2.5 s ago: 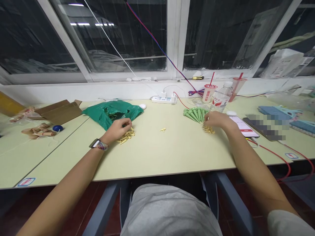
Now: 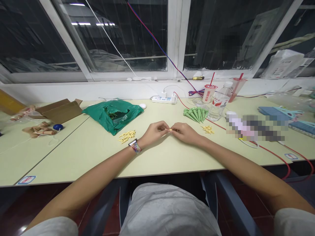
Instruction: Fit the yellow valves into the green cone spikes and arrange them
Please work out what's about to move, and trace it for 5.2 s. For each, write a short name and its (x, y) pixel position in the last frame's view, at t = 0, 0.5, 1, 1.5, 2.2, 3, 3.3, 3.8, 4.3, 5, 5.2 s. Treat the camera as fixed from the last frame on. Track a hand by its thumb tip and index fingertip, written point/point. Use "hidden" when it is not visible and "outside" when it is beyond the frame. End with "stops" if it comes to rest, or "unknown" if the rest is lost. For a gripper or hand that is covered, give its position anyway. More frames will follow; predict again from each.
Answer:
yellow plastic valve body: (170, 130) (170, 128) (170, 131) (171, 129) (170, 129) (143, 125) hidden hidden hidden hidden hidden
small yellow valve plug: hidden hidden hidden hidden (173, 129) (198, 119) (204, 122) hidden hidden hidden hidden
left hand: (172, 131)/(169, 131) (172, 130)/(170, 130) (168, 128)/(167, 131) (169, 128)/(168, 131) (169, 128)/(166, 133) (142, 122)/(143, 126) (133, 123)/(132, 128) (134, 126)/(131, 129) (136, 125)/(135, 127) (144, 128)/(142, 131) (144, 128)/(141, 131)
right hand: (171, 131)/(170, 134) (173, 130)/(172, 131) (172, 132)/(172, 133) (173, 130)/(173, 131) (173, 130)/(173, 130) (200, 120)/(196, 119) (206, 123)/(203, 122) (208, 125)/(205, 125) (206, 125)/(204, 126) stops

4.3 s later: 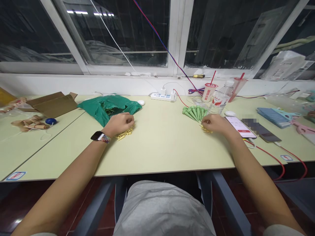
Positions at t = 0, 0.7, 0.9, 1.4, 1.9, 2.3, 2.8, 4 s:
left hand: (134, 122)/(132, 124) (142, 125)/(139, 128) (141, 125)/(138, 128) (140, 125)/(137, 128) (140, 125)/(138, 129) (140, 125)/(137, 129) (140, 126)/(137, 129) (156, 115)/(156, 113)
right hand: (205, 124)/(203, 125) (203, 126)/(202, 127) (204, 126)/(202, 126) (203, 121)/(202, 123) (189, 118)/(188, 115) (185, 113)/(184, 109) (185, 113)/(183, 111) (184, 125)/(181, 119)

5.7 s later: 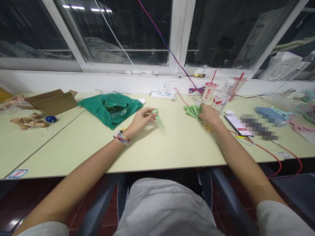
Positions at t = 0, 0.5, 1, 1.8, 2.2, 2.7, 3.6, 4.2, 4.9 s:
green cone spike: (158, 117) (148, 107) (129, 102) (132, 105) (136, 106) (142, 110) (151, 119) (154, 122) (154, 123)
yellow plastic valve body: hidden hidden hidden (135, 129) (138, 134) (152, 136) (155, 137) (158, 120) (158, 121)
left hand: (159, 114)/(158, 112) (148, 106)/(147, 100) (129, 99)/(128, 98) (132, 101)/(129, 102) (137, 104)/(134, 101) (143, 109)/(141, 103) (152, 117)/(151, 111) (155, 120)/(155, 115) (156, 122)/(156, 118)
right hand: (202, 115)/(202, 108) (201, 114)/(201, 108) (176, 120)/(173, 117) (139, 134)/(136, 135) (142, 135)/(139, 137) (156, 135)/(153, 138) (157, 138)/(153, 138) (160, 120)/(160, 120) (161, 122)/(159, 121)

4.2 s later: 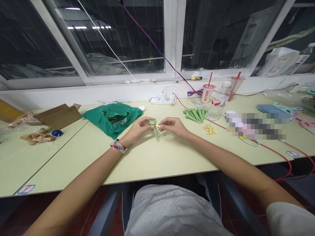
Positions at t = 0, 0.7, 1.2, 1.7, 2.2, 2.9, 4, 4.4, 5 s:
yellow plastic valve body: (158, 127) (158, 127) (160, 129) (162, 125) (162, 121) (162, 124) (160, 126) (161, 127) (163, 127)
right hand: (159, 127)/(160, 126) (161, 128)/(159, 127) (162, 127)/(161, 128) (162, 123)/(164, 124) (163, 120)/(165, 122) (162, 124)/(163, 124) (160, 129)/(162, 127) (161, 130)/(162, 128) (210, 126)/(205, 126)

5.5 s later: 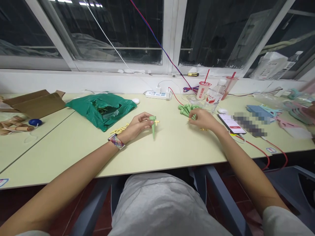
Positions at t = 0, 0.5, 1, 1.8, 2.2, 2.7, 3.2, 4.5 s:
small yellow valve plug: (190, 119) (162, 122) (162, 124) stops
right hand: (191, 121)/(189, 120) (165, 123)/(164, 123) (164, 126)/(164, 126) (162, 129)/(162, 128) (162, 127)/(162, 126) (162, 127)/(163, 127) (163, 127)/(163, 131) (158, 128)/(161, 127)

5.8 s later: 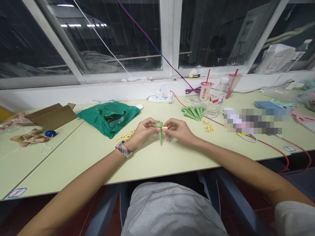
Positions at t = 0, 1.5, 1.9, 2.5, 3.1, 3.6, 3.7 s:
green cone spike: (160, 130) (160, 112) (163, 110) stops
yellow plastic valve body: (163, 128) hidden hidden (166, 109) stops
green cone spike: hidden hidden hidden (187, 114) (184, 112) (158, 126) (156, 126)
left hand: (161, 130)/(158, 125) (153, 124)/(153, 123) (154, 125)/(154, 125) (155, 128)/(156, 127) (156, 130)/(157, 129) (161, 130)/(159, 121) (159, 128)/(159, 121)
right hand: (162, 131)/(165, 129) (165, 111)/(162, 110) (166, 109)/(164, 107) (184, 110)/(184, 109) (185, 117)/(184, 116) (158, 126)/(160, 126) (159, 126)/(158, 125)

